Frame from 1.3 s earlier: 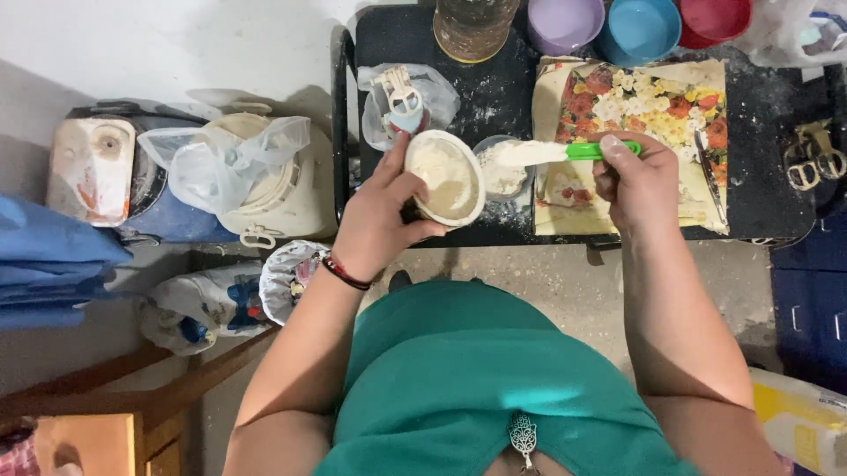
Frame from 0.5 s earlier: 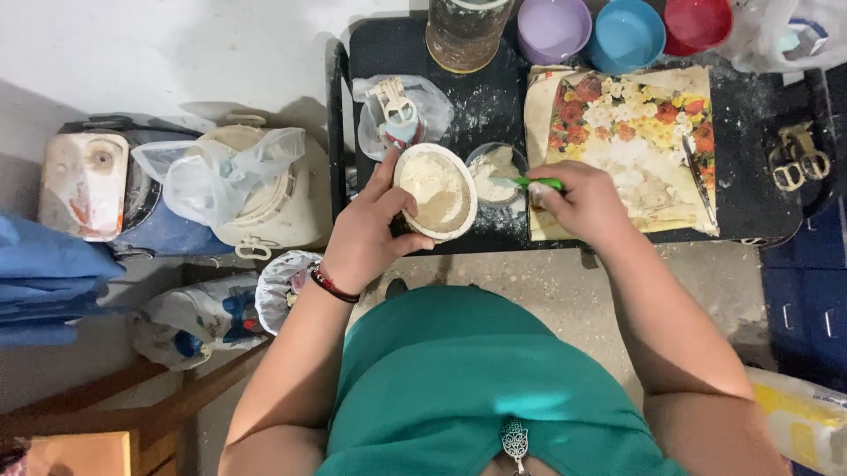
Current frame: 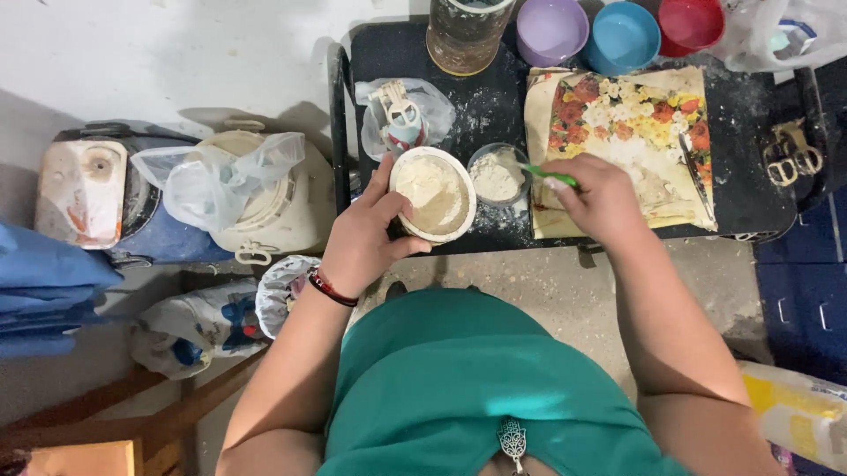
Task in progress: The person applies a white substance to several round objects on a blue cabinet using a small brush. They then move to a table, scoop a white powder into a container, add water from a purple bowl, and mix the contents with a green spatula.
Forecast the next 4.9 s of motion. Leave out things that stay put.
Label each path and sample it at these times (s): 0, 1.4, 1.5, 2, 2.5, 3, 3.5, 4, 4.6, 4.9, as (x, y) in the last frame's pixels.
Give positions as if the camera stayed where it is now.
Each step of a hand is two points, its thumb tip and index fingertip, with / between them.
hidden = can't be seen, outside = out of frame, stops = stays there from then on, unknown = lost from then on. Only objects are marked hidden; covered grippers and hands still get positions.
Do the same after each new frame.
tall canister of white powder: (431, 196) (379, 8) (375, 11) stops
green spatula: (536, 172) (512, 201) stops
purple bowl: (552, 29) (552, 29) (552, 29) (552, 29) (551, 25) (559, 120) (559, 156) stops
left hand: (427, 243)/(405, 215) (392, 34)/(365, 26) (394, 37)/(366, 28) (451, 185)/(438, 164) (464, 180)/(458, 161) (463, 181)/(458, 158) (465, 182)/(461, 155) (466, 187)/(462, 153) stops
right hand: (555, 178)/(539, 167) (607, 131)/(624, 126) (605, 111)/(626, 105) (539, 84)/(553, 55) (545, 73)/(559, 63) (566, 173)/(582, 156) (570, 201)/(584, 190) (571, 200)/(583, 192) (574, 193)/(587, 184) (572, 193)/(587, 183)

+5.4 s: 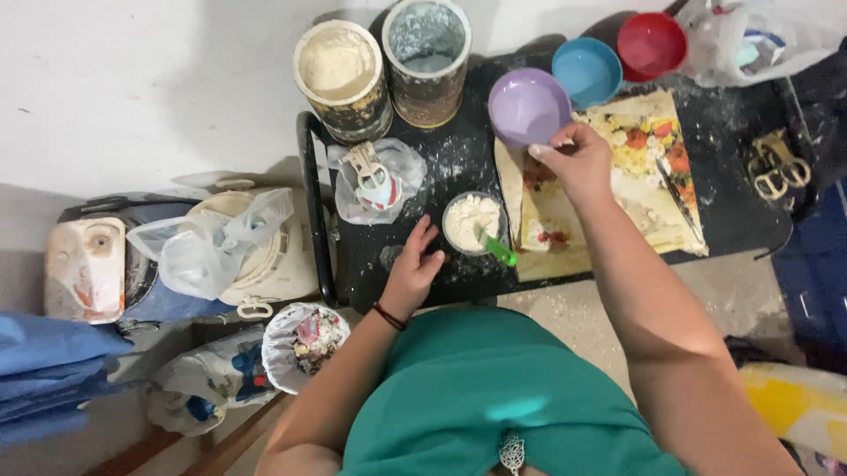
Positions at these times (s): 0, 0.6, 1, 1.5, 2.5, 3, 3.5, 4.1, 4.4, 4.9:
green spatula: (494, 246) (494, 246) (497, 249) (502, 223) (496, 217) (495, 218) (506, 211) (509, 222) (489, 217) (495, 250)
purple bowl: (529, 107) (509, 74) stops
left hand: (442, 254)/(424, 215) (425, 261)/(408, 227) (470, 260)/(440, 195) (482, 262)/(462, 188) (479, 242)/(468, 202) (482, 251)/(468, 192) (478, 251)/(468, 193) (478, 258)/(465, 195) (481, 254)/(465, 194) (473, 263)/(462, 185)
right hand: (536, 152)/(555, 142) (511, 120)/(527, 104) (507, 263)/(489, 225) (496, 233)/(488, 219) (488, 224)/(478, 217) (485, 223)/(474, 220) (502, 224)/(490, 212) (500, 229)/(490, 221) (481, 227)/(471, 220) (532, 216)/(517, 192)

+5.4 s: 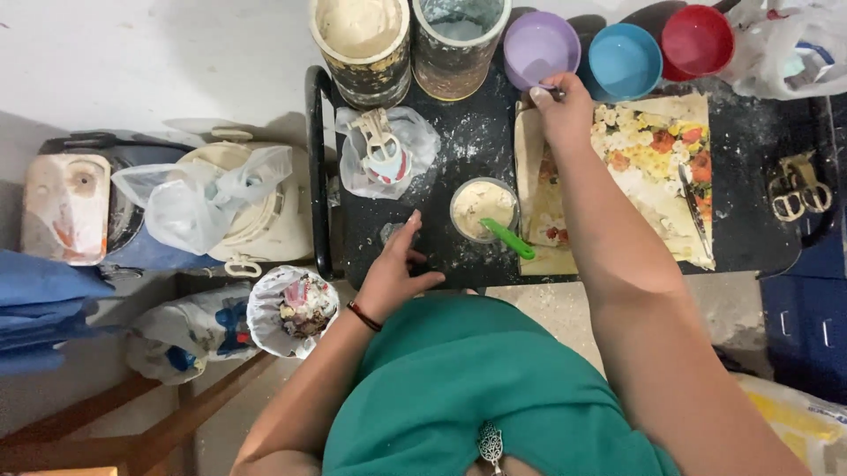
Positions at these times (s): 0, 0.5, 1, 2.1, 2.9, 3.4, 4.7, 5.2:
green spatula: (504, 235) (504, 235) (504, 235) (504, 235) (504, 235) (504, 235) (504, 210) (501, 205)
purple bowl: (541, 50) (562, 158) (552, 199) (551, 199) (543, 53) stops
left hand: (441, 278)/(417, 211) (461, 286)/(439, 219) (461, 290)/(447, 221) (460, 291)/(447, 224) (434, 283)/(409, 220) (478, 252)/(459, 175) (491, 240)/(477, 171) (490, 240)/(478, 173)
right hand: (536, 91)/(542, 86) (563, 206)/(584, 196) (559, 241)/(578, 231) (565, 242)/(580, 230) (532, 89)/(547, 90) (527, 245)/(501, 198) (490, 218)/(481, 208) (490, 213)/(482, 201)

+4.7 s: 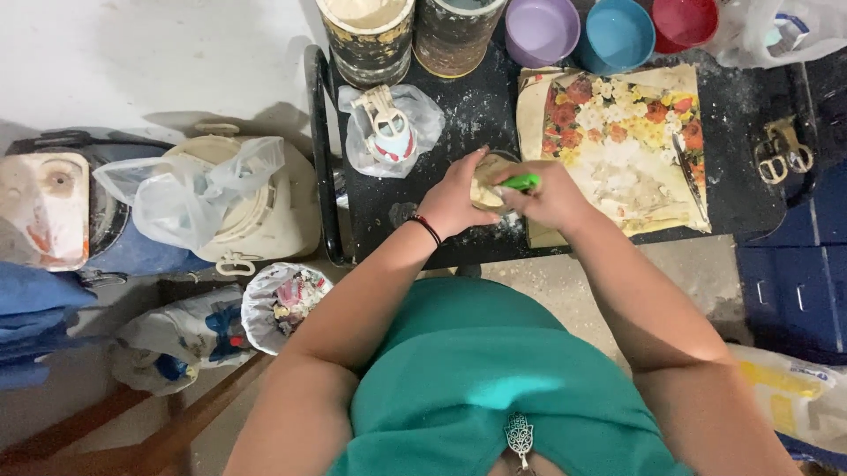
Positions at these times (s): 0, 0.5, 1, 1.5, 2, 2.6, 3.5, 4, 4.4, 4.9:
green spatula: (515, 184) (512, 179) (514, 171) (524, 167) (532, 170) (516, 200) (506, 195) (535, 163) (507, 163) (491, 152)
left hand: (502, 216)/(484, 148) (501, 215)/(485, 150) (502, 217)/(486, 150) (500, 218)/(486, 150) (499, 219)/(486, 151) (502, 217)/(488, 151) (502, 216)/(487, 147) (488, 210)/(464, 144) (440, 150)/(469, 139) (483, 156)/(492, 135)
right hand: (502, 192)/(492, 183) (502, 187)/(492, 176) (495, 187)/(485, 172) (512, 177)/(505, 166) (518, 178)/(515, 169) (501, 206)/(497, 198) (488, 209)/(486, 193) (553, 151)/(537, 153) (530, 161)/(524, 163) (515, 134)/(517, 138)

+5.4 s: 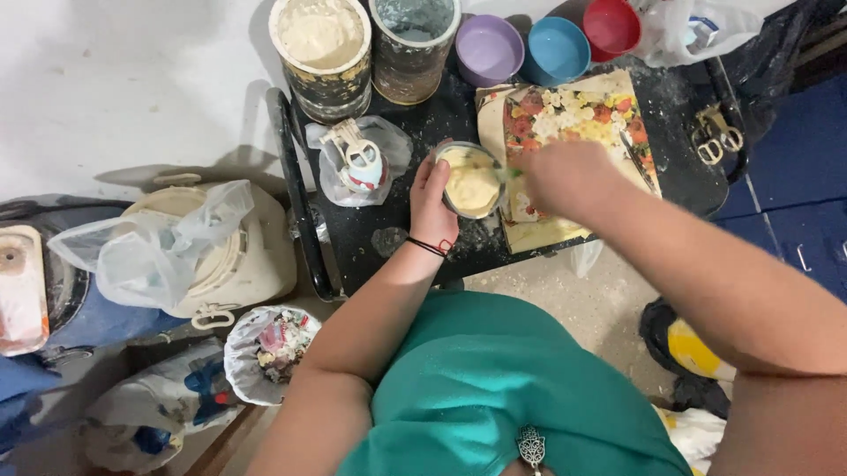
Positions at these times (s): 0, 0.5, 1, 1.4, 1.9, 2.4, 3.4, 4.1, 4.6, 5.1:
green spatula: (507, 172) (494, 203) (494, 204) (494, 205) hidden hidden hidden hidden (543, 212) (572, 217)
small clear mixing cup: (470, 181) (461, 192) (463, 206) (467, 214) (506, 210) (524, 219) (497, 199) stops
left hand: (444, 164)/(446, 146) (425, 170)/(442, 153) (434, 185)/(450, 174) (435, 193)/(450, 183) (478, 191)/(490, 183) (493, 196)/(500, 185) (468, 174)/(483, 171) (473, 180)/(485, 178) (465, 179)/(482, 172) (465, 181)/(482, 175)
right hand: (538, 187)/(540, 186) (520, 211)/(530, 221) (500, 206)/(507, 214) (527, 207)/(528, 214) (554, 208)/(558, 221) (592, 235)/(597, 249) (567, 195)/(570, 205) (545, 221)/(550, 226) (565, 218)/(569, 208) (608, 223)/(593, 215)

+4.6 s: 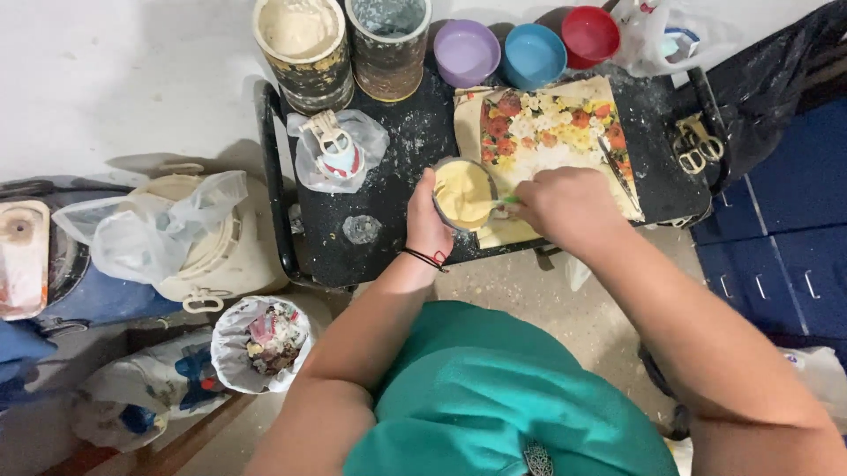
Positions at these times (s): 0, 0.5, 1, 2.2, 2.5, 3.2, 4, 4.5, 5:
green spatula: (500, 202) (535, 211) (523, 226) (435, 184) (442, 188) hidden hidden hidden hidden
small clear mixing cup: (464, 193) (463, 196) (458, 202) (436, 198) (436, 198) hidden hidden hidden hidden
left hand: (431, 169)/(452, 165) (430, 170)/(450, 168) (427, 175)/(443, 175) (418, 225)/(412, 212) (413, 216)/(399, 226) (767, 325)/(772, 308) outside outside outside
right hand: (523, 209)/(527, 199) (572, 220)/(556, 210) (544, 227)/(550, 248) (463, 208)/(455, 182) (571, 238)/(574, 211) outside outside outside outside

